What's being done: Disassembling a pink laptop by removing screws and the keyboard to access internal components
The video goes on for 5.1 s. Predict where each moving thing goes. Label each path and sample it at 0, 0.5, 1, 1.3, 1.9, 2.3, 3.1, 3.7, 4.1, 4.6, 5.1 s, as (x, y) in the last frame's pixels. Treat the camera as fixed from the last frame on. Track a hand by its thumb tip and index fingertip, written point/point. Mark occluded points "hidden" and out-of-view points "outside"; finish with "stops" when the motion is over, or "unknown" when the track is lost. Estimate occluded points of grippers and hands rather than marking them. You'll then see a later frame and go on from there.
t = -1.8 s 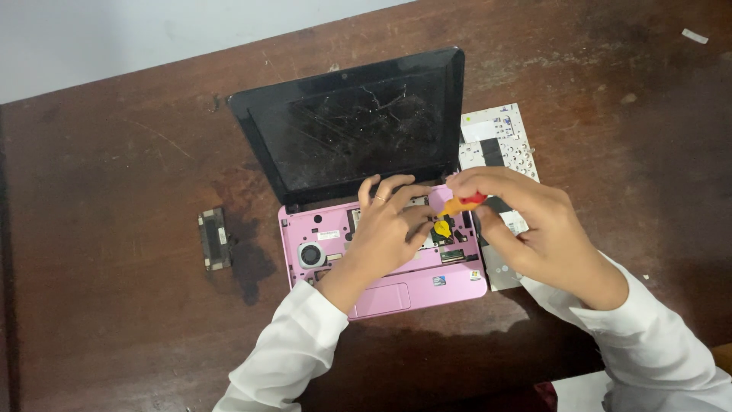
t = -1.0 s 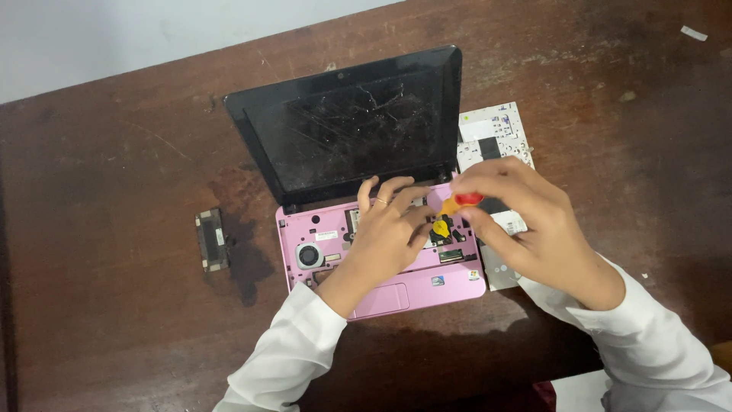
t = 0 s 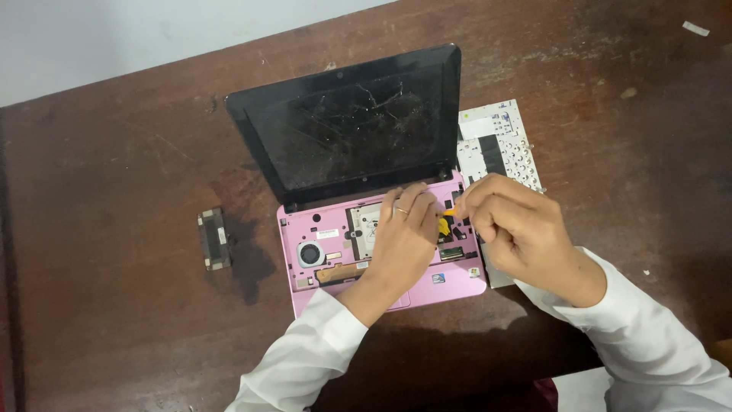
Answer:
orange screwdriver with red cap: (454, 212) (456, 213) (454, 212) (452, 216) (469, 218) (480, 196) (470, 201) (465, 211) (461, 209) (464, 195) (457, 203)
right hand: (490, 203)/(490, 247) (491, 198)/(493, 244) (489, 196)/(491, 242) (478, 227)/(482, 267) (480, 227)/(464, 227) (487, 197)/(485, 179) (473, 201)/(474, 190) (441, 213)/(468, 193) (458, 221)/(450, 204) (462, 210)/(455, 180) (467, 207)/(454, 199)

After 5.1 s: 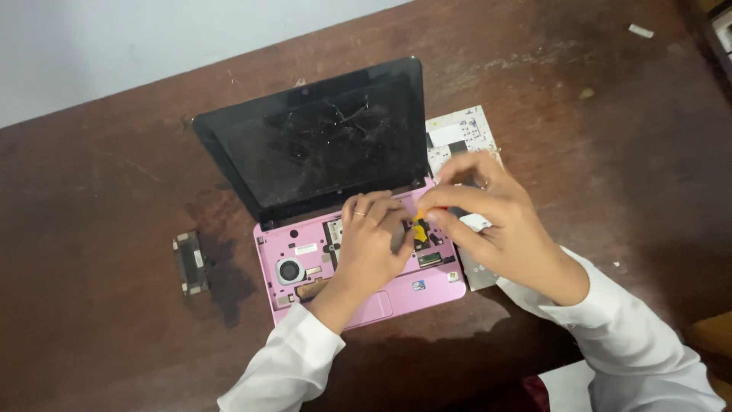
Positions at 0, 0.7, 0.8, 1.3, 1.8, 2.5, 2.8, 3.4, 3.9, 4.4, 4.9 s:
orange screwdriver with red cap: (424, 212) (434, 215) (432, 214) (429, 220) (428, 230) (439, 233) (432, 238) (424, 240) (433, 239) (441, 236) (481, 218)
right hand: (434, 215)/(421, 208) (459, 189)/(458, 228) (461, 190)/(455, 227) (430, 224)/(423, 199) (423, 234)/(421, 212) (440, 225)/(459, 226) (433, 230)/(448, 235) (428, 229)/(439, 235) (436, 226)/(448, 233) (448, 229)/(470, 232) (480, 209)/(507, 204)

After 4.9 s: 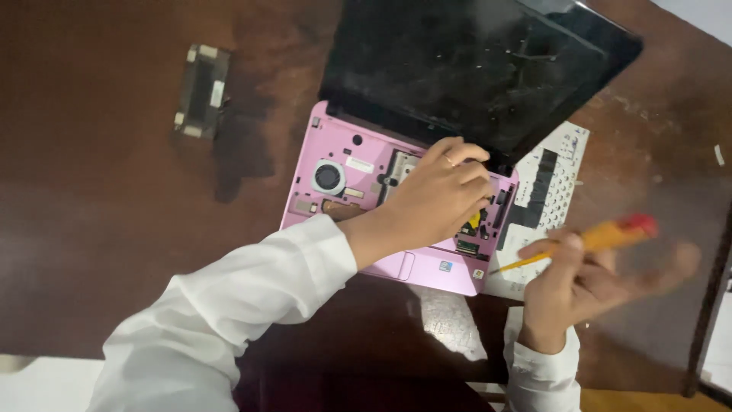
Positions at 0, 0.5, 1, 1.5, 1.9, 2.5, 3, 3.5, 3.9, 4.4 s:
orange screwdriver with red cap: (583, 244) (515, 229) (542, 244) (546, 222) (602, 230) (581, 248) (543, 237) (554, 242) (551, 244) (566, 234)
tiny dark screw: hidden (497, 218) (523, 231) (520, 229) hidden hidden hidden hidden hidden hidden
left hand: (485, 201)/(485, 200) (498, 220)/(489, 218) (487, 207)/(486, 210) (490, 198)/(487, 204) (484, 221)/(506, 205) (487, 223)/(505, 208) (485, 222)/(502, 207) (481, 225)/(497, 213) (470, 224)/(497, 205) (459, 223)/(492, 206)
right hand: (578, 232)/(640, 251) (490, 225)/(499, 216) (531, 239)/(526, 230) (528, 236)/(523, 225) (577, 231)/(664, 201) (542, 250)/(625, 251) (513, 235)/(582, 231) (529, 239)/(581, 242) (522, 244)/(580, 242) (555, 242)/(584, 251)

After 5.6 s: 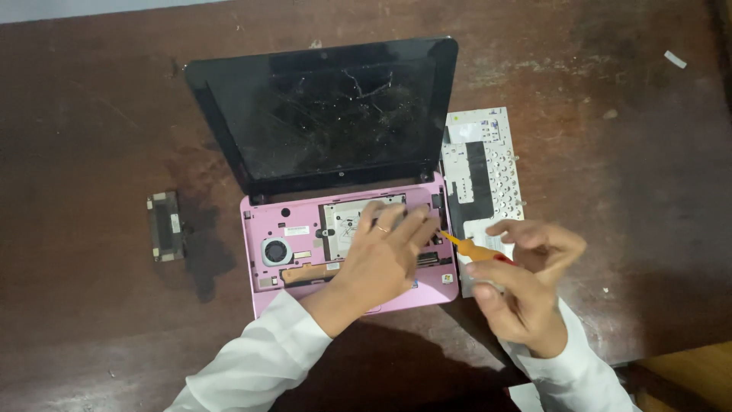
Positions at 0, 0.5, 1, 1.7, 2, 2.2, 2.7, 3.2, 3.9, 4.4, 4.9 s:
orange screwdriver with red cap: (474, 251) (475, 242) (476, 246) (483, 239) (481, 235) (478, 240) (479, 241) (475, 244) (488, 237) (476, 245) (490, 235)
left hand: (413, 253)/(440, 222) (413, 253)/(438, 217) (413, 250)/(436, 215) (410, 248)/(434, 218) (412, 251)/(433, 218) (411, 249)/(434, 215) (410, 251)/(435, 217) (412, 251)/(434, 217) (412, 249)/(434, 222) (415, 250)/(436, 219) (416, 246)/(424, 217)
right hand: (485, 279)/(471, 273) (490, 262)/(487, 251) (477, 263)/(489, 256) (493, 258)/(497, 242) (501, 250)/(497, 238) (495, 267)/(489, 250) (481, 251)/(497, 230) (481, 262)/(492, 241) (513, 256)/(508, 233) (476, 282)/(479, 260) (493, 260)/(507, 239)

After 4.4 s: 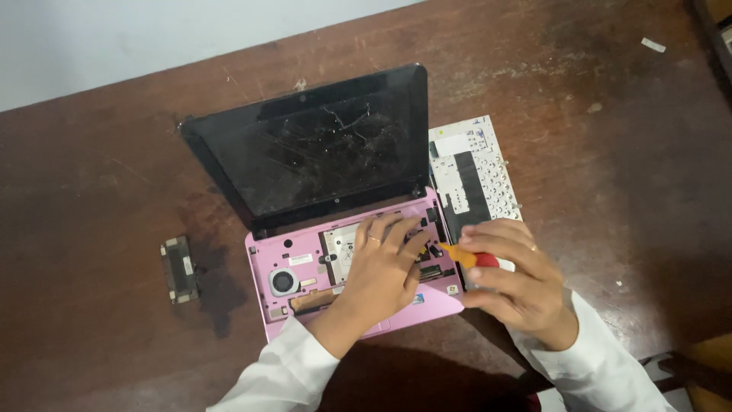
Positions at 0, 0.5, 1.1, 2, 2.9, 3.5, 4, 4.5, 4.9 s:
orange screwdriver with red cap: (464, 256) (476, 246) (475, 246) (473, 248) (473, 260) (477, 253) (473, 254) (478, 261) (469, 261)
left hand: (415, 266)/(430, 234) (414, 262)/(418, 233) (438, 271)/(434, 241) (427, 268)/(431, 234) stops
right hand: (470, 293)/(469, 272) (483, 270)/(493, 247) (488, 260)/(496, 238) (496, 255)/(501, 234) (490, 268)/(493, 237) (485, 256)/(493, 236) (481, 261)/(494, 243) (488, 268)/(498, 251) (471, 269)/(489, 259)

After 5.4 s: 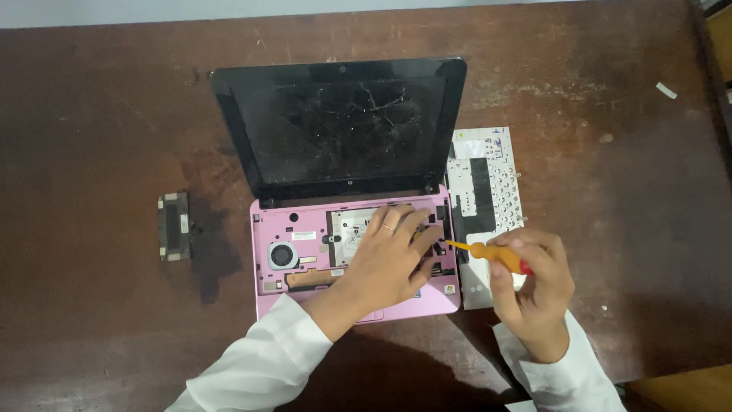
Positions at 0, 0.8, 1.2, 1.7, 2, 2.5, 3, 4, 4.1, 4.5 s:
orange screwdriver with red cap: (491, 253) (516, 257) (519, 257) (484, 281) (482, 306) (484, 312) (478, 310) (505, 254) stops
tiny dark screw: (441, 240) (441, 243) (441, 244) (444, 255) (441, 260) (441, 262) (441, 272) (480, 244) (481, 241) hidden
left hand: (433, 260)/(438, 232) (423, 246)/(431, 233) (433, 244)/(434, 238) (441, 250)/(440, 249) (443, 256)/(441, 258) (442, 257)/(438, 263) (438, 262)/(435, 268) (427, 238)/(425, 247) stops
right hand: (501, 262)/(511, 246) (552, 287)/(548, 273) (560, 279)/(562, 262) (452, 259)/(447, 254) (447, 270)/(445, 261) (446, 272)/(441, 267) (438, 282)/(441, 277) (488, 249)/(483, 241) (492, 249)/(486, 238) (482, 249)/(485, 227)

